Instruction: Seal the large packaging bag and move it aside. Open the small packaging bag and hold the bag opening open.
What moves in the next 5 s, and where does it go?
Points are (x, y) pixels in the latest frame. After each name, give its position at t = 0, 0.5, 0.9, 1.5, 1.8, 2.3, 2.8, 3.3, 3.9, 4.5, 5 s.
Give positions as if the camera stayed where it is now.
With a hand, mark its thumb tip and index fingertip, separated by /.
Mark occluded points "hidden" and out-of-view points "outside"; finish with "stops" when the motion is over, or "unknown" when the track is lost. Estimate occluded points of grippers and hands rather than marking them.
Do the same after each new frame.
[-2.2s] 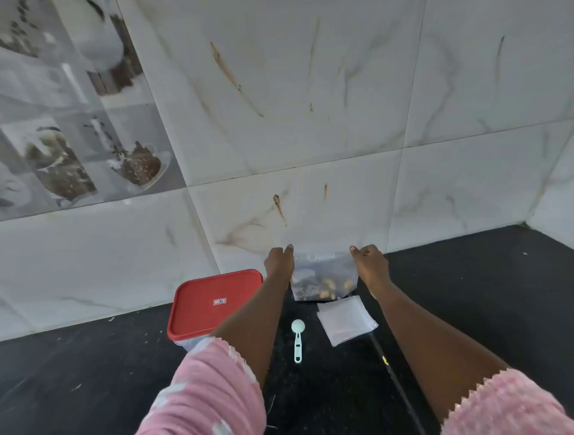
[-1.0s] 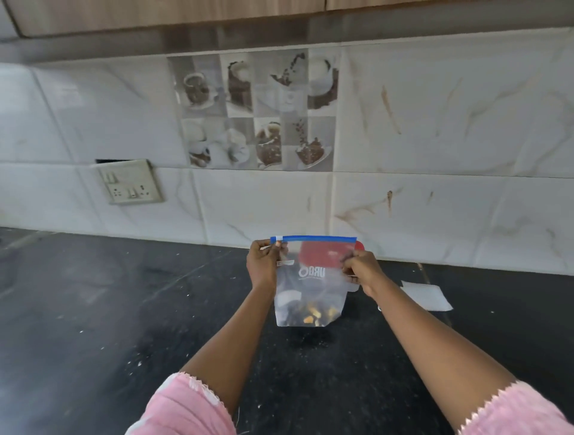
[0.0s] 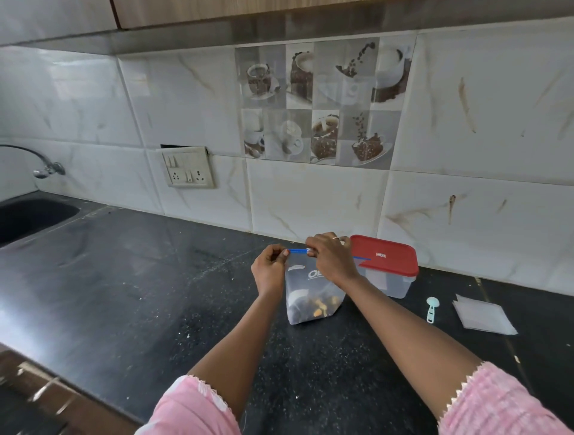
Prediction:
large clear zip bag with blue seal: (312, 287) (308, 271) (303, 275) (299, 272) stops
small clear plastic pouch: (484, 316) (484, 316) (484, 316) (484, 316) (484, 316) (485, 313) (490, 304) (425, 305) (385, 295) (376, 294) (371, 298)
left hand: (285, 252)/(287, 253) (272, 237)/(274, 237) (273, 252)/(266, 243) (397, 285)/(402, 269) (462, 315)/(464, 300) (465, 319)/(462, 304) (494, 285)/(492, 301) (419, 287)/(426, 293) (379, 289)/(383, 292) (379, 281)/(364, 274) (387, 317)/(367, 277)
right hand: (315, 246)/(309, 251) (355, 232)/(352, 238) (347, 244)/(336, 239) (410, 275)/(410, 268) (491, 311)/(495, 315) (509, 328)/(513, 332) (509, 308)/(505, 310) (430, 295)/(423, 290) (388, 290)/(388, 294) (389, 289)/(376, 290) (379, 296)/(368, 288)

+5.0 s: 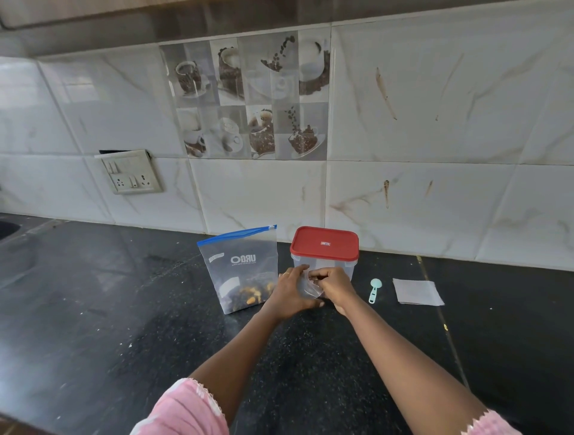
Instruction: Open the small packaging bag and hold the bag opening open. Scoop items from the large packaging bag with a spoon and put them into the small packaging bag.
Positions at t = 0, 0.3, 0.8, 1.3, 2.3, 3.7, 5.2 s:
large clear zip bag with blue seal: (242, 269) (242, 269) (242, 269) (242, 269) (242, 269) (255, 291) (295, 306)
small clear plastic pouch: (309, 286) (310, 291) (312, 297) (303, 292) (177, 267) (245, 246) (243, 284)
mint green measuring spoon: (374, 290) (374, 290) (374, 290) (376, 283) (259, 257) hidden (293, 302)
left hand: (323, 302)/(306, 265) (320, 306)/(304, 272) (329, 307)/(308, 277) (314, 300)/(302, 278) (194, 270)/(178, 249) (258, 257)/(261, 238) (257, 288)/(253, 280)
right hand: (317, 283)/(306, 277) (306, 282)/(306, 285) (318, 292)/(312, 290) (369, 290)/(373, 293) (277, 255)/(266, 254) (269, 273)/(267, 277) (290, 310)/(303, 305)

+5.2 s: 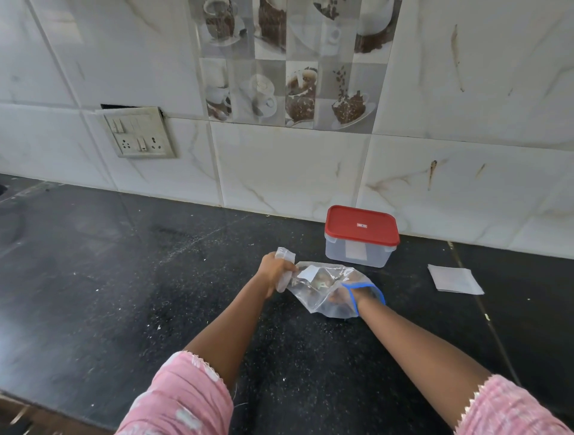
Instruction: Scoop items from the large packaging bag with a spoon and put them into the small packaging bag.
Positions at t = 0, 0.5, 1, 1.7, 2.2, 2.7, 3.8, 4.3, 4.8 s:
large clear zip bag with blue seal: (330, 290) (319, 288) (322, 295) (332, 289) (334, 290) (336, 290) (324, 288) (319, 291) (318, 290)
small clear plastic pouch: (284, 267) (278, 266) (350, 258) (359, 244) (355, 244) (352, 248) (335, 243) (328, 241) (287, 282)
mint green measuring spoon: (330, 286) (315, 284) (336, 279) (365, 272) (380, 266) (383, 239) (366, 253) (328, 281) (326, 291)
left hand: (295, 272)/(287, 262) (285, 270)/(277, 256) (358, 285)/(357, 249) (361, 258)/(359, 228) (368, 259)/(354, 226) (373, 267)/(354, 228) (344, 251)/(331, 227) (339, 249)/(328, 226) (293, 283)/(277, 271)
right hand: (330, 295)/(340, 290) (320, 284)/(323, 284) (346, 274)/(336, 269) (382, 270)/(372, 265) (402, 267)/(389, 265) (402, 241)/(389, 237) (389, 238)/(372, 242) (339, 269)/(333, 270) (327, 278)/(324, 281)

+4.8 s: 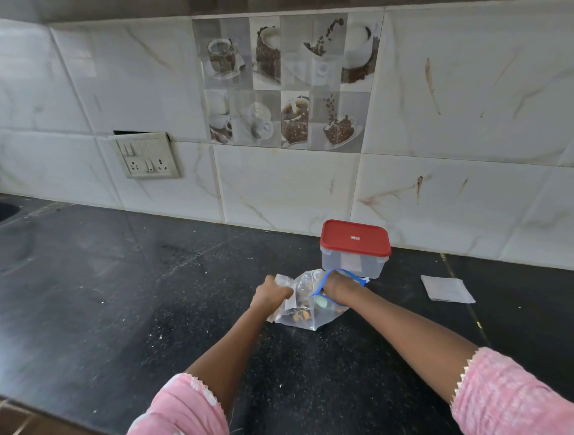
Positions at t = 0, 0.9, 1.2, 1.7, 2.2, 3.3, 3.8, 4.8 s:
large clear zip bag with blue seal: (314, 300) (325, 305) (327, 302) (328, 301) (324, 294) (334, 298) (336, 299) (332, 296)
small clear plastic pouch: (283, 291) (291, 299) (297, 295) (293, 288) (290, 272) (349, 257) (348, 262) (338, 256)
mint green measuring spoon: (321, 300) hidden hidden hidden (338, 295) (377, 281) (374, 252) (374, 263)
left hand: (289, 292)/(274, 281) (298, 305)/(289, 286) (303, 301)/(296, 283) (299, 298)/(295, 282) (289, 280)/(283, 261) (354, 271)/(352, 243) (360, 277)/(349, 246) (350, 265)/(335, 242)
right hand: (322, 287)/(319, 290) (324, 294)/(322, 295) (322, 293)/(328, 297) (331, 296)/(335, 297) (356, 294)/(344, 296) (393, 283)/(385, 280) (393, 256)/(384, 253) (398, 256)/(380, 256)

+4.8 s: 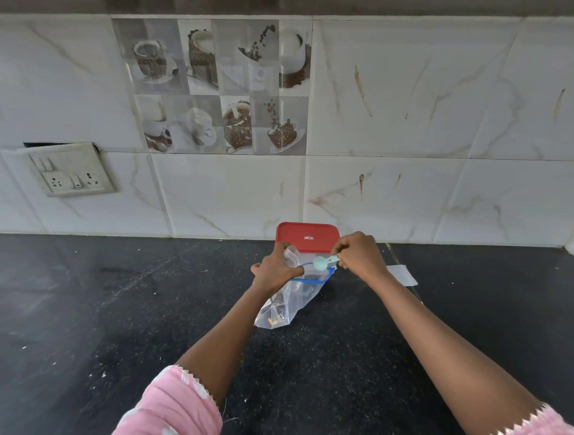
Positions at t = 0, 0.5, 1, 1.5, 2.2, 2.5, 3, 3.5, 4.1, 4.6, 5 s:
large clear zip bag with blue seal: (290, 299) (281, 292) (275, 299) (291, 294) (302, 287) (311, 287) (324, 294) (329, 297) (329, 301) (322, 303) (319, 297)
small clear plastic pouch: (292, 258) (285, 247) (230, 301) (251, 302) (260, 290) (273, 270) (344, 256) (349, 260) (333, 263) (325, 265) (319, 258)
mint green measuring spoon: (326, 261) (278, 294) (278, 295) (277, 297) (293, 290) (311, 292) (338, 287) (366, 284) (364, 254) (329, 256) (354, 254)
left hand: (304, 266)/(288, 244) (292, 258)/(283, 236) (243, 297)/(236, 294) (259, 301)/(253, 297) (271, 287)/(255, 282) (285, 270)/(267, 257) (352, 271)/(338, 242) (353, 274)/(344, 248) (350, 279)/(333, 249) (343, 277)/(321, 248) (332, 268)/(314, 244)
right hand: (347, 251)/(331, 253) (285, 279)/(285, 281) (271, 285)/(280, 279) (287, 287)/(290, 291) (305, 285)/(297, 284) (323, 286)/(316, 287) (357, 281)/(348, 279) (384, 284)/(373, 284) (385, 257)/(372, 252) (350, 252)/(334, 245) (376, 245)/(359, 245)

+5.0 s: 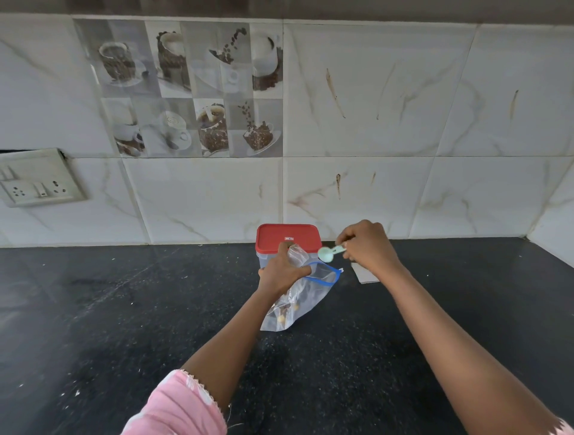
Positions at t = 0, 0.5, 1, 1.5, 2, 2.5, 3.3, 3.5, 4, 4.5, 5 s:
large clear zip bag with blue seal: (300, 297) (285, 295) (280, 301) (297, 298) (294, 296) (291, 296) (309, 297) (309, 300) stops
small clear plastic pouch: (298, 257) (290, 247) (233, 310) (252, 301) (243, 269) (311, 258) (316, 255) (314, 256) (308, 262) stops
mint green measuring spoon: (332, 252) (287, 291) (289, 298) (291, 304) (285, 299) (283, 302) (346, 280) (355, 272) (318, 251) (307, 249) (331, 285)
left hand: (311, 267)/(293, 244) (301, 258)/(288, 238) (243, 305)/(228, 302) (260, 303)/(256, 297) (248, 272)/(231, 261) (319, 277)/(314, 254) (325, 268)/(314, 250) (325, 275)/(311, 246) (321, 281)/(306, 247) (315, 276)/(298, 246) (322, 277)/(304, 248)
right hand: (352, 242)/(335, 243) (296, 277)/(299, 282) (287, 284)/(291, 287) (295, 299)/(292, 297) (287, 299)/(283, 296) (309, 283)/(298, 286) (372, 281)/(357, 279) (380, 271)/(366, 269) (335, 250)/(327, 247) (330, 248)/(313, 240) (349, 277)/(343, 278)

